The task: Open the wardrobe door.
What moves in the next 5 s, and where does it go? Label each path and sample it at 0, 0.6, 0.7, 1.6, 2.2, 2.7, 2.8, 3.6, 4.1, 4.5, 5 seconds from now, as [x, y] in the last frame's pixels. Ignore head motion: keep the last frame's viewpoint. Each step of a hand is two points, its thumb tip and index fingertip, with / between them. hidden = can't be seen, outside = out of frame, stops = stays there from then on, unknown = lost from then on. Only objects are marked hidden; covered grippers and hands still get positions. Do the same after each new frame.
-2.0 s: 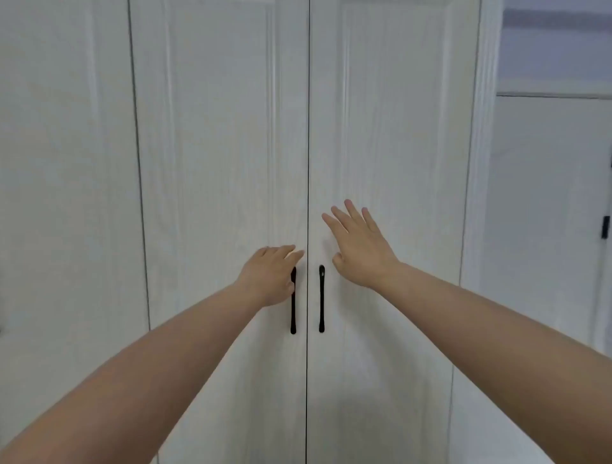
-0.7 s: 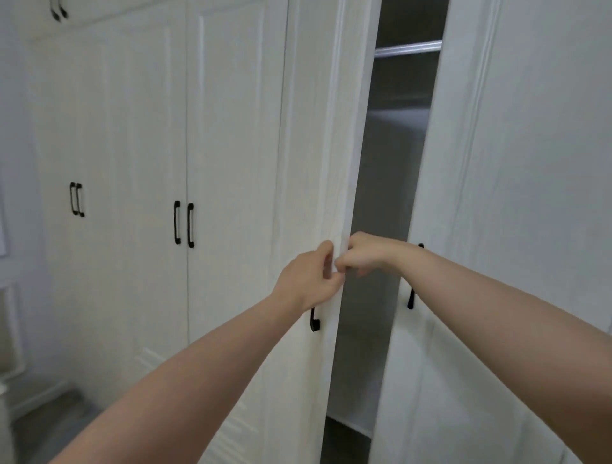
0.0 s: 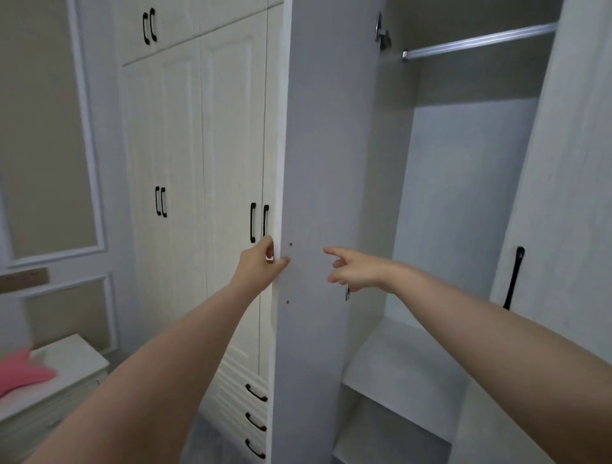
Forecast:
white wardrobe door (right-hinged): [564, 254] [564, 254] [564, 254] outside [597, 269] outside outside outside outside outside outside
left hand: [287, 258]/[272, 259] [370, 278]/[372, 261] [394, 282]/[395, 267] [466, 280]/[477, 277] [488, 283]/[495, 283] outside outside outside outside outside unknown
right hand: [328, 277]/[325, 248] [381, 279]/[389, 252] [411, 275]/[428, 243] [513, 275]/[513, 274] [532, 298]/[549, 301] outside outside outside outside outside unknown

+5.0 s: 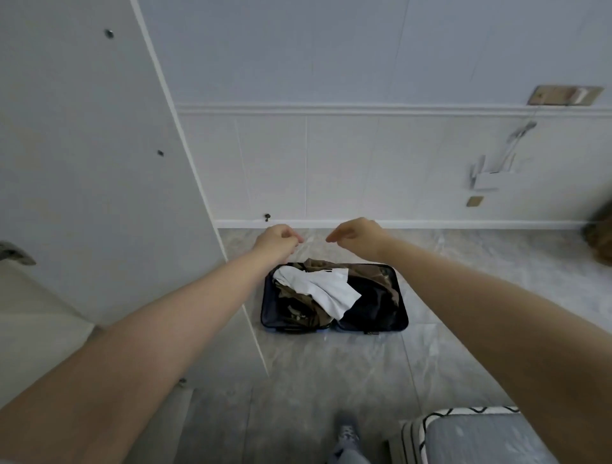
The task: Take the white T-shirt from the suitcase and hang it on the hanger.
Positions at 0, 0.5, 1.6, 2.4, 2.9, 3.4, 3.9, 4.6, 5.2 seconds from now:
white T-shirt with red lettering and black trim: [322, 288] [322, 288] [322, 288] [322, 288] [304, 269] [299, 246] [305, 210] [343, 171] [425, 179]
left hand: [292, 240]/[303, 241] [328, 225]/[329, 229] [300, 208]/[302, 208] [290, 272]/[293, 273] [286, 280]/[288, 281] [292, 245]/[292, 253] [303, 208]/[307, 207] [342, 149]/[341, 141] [449, 149]/[449, 149]
right hand: [341, 240]/[327, 243] [366, 222]/[357, 221] [333, 218]/[330, 217] [307, 270]/[300, 270] [301, 272]/[300, 275] [307, 250]/[304, 250] [318, 216]/[316, 219] [359, 155]/[351, 154] [462, 164]/[473, 153]

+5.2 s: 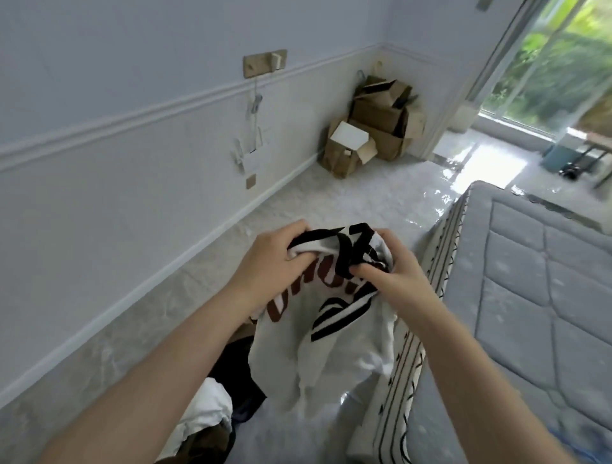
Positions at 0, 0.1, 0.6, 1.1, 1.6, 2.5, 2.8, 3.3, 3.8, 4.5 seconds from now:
white T-shirt with red lettering and black trim: [323, 320] [337, 330] [474, 368] [568, 448] outside [479, 457] outside [459, 455] [460, 463] [491, 453]
left hand: [316, 250]/[317, 250] [365, 257]/[369, 254] outside outside outside outside outside outside outside outside
right hand: [353, 269]/[354, 245] [419, 275]/[413, 267] outside outside outside outside outside outside outside outside

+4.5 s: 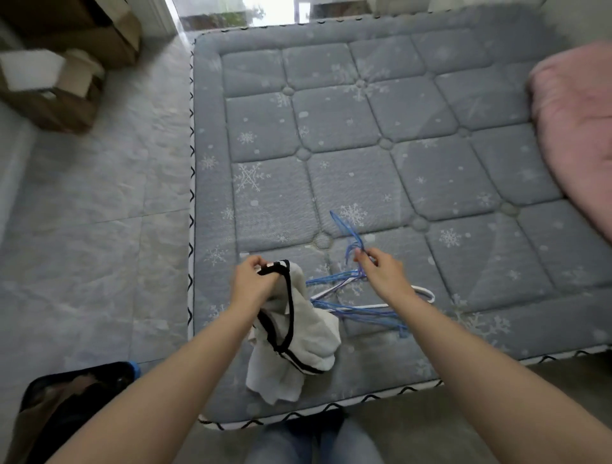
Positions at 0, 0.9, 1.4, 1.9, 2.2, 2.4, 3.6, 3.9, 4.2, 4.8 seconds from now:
white T-shirt with red lettering and black trim: [290, 330] [227, 287] [247, 301] [221, 283] [229, 277] [231, 275] [264, 283] [245, 282] [233, 279] [231, 294]
blue wire hanger: [358, 254] [303, 261] [275, 238] [301, 183] [313, 186] [310, 188] [240, 198] [220, 180] [217, 174] [255, 193]
left hand: [279, 271]/[269, 273] [216, 187]/[210, 188] [242, 210]/[241, 203] [247, 165]/[217, 169] [248, 167]/[215, 168] [238, 166]/[203, 166] [171, 190]/[152, 199] [147, 162]/[120, 186] [142, 159]/[116, 183] [186, 178]/[148, 195]
right hand: [358, 252]/[356, 264] [315, 256]/[315, 272] [283, 224]/[279, 246] [300, 252]/[311, 255] [311, 229]/[315, 240] [312, 242]/[327, 240] [383, 200]/[388, 198] [373, 197]/[373, 193] [366, 193]/[366, 188] [315, 191]/[317, 182]

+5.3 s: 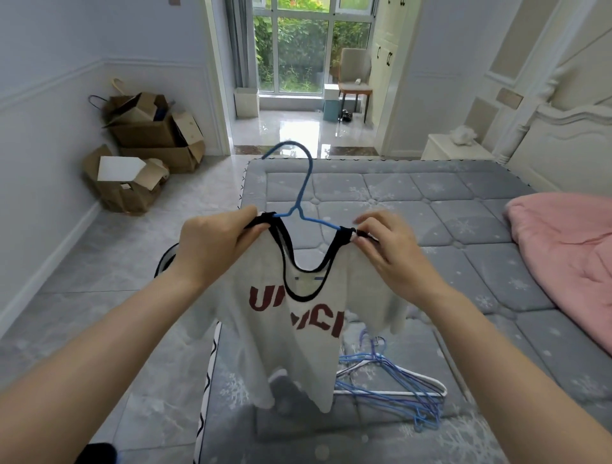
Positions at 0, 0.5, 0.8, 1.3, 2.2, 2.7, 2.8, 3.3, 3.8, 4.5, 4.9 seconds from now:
white T-shirt with red lettering and black trim: [292, 320] [282, 307] [257, 294] [251, 311] outside hidden hidden hidden hidden hidden hidden
blue wire hanger: [299, 222] [287, 184] [286, 177] [228, 188] hidden hidden hidden hidden hidden hidden hidden
left hand: [263, 219]/[239, 231] [222, 193]/[213, 198] [217, 184]/[208, 190] [171, 211]/[165, 223] unknown
right hand: [354, 237]/[357, 242] [361, 210]/[359, 213] [366, 216]/[357, 198] [315, 204]/[329, 213] outside/[113, 444] unknown

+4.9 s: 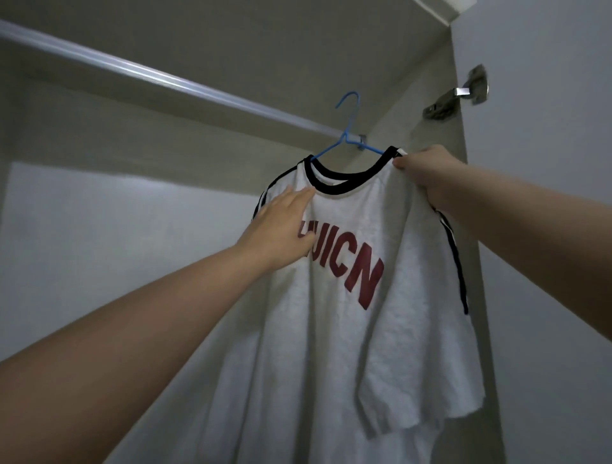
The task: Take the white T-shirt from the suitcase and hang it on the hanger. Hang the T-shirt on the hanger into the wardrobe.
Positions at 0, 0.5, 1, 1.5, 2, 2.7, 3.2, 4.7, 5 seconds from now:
white T-shirt with red lettering and black trim: [344, 301] [350, 277] [375, 296] [343, 320] [351, 324] hidden hidden hidden hidden
blue wire hanger: [345, 144] [342, 156] [342, 175] [336, 181] hidden hidden hidden hidden hidden
left hand: [310, 228]/[312, 183] [323, 220]/[323, 182] [361, 241]/[352, 212] [376, 374]/[386, 370] outside unknown
right hand: [393, 159]/[402, 165] [378, 156]/[386, 157] [378, 192]/[385, 179] [378, 344]/[386, 335] outside unknown

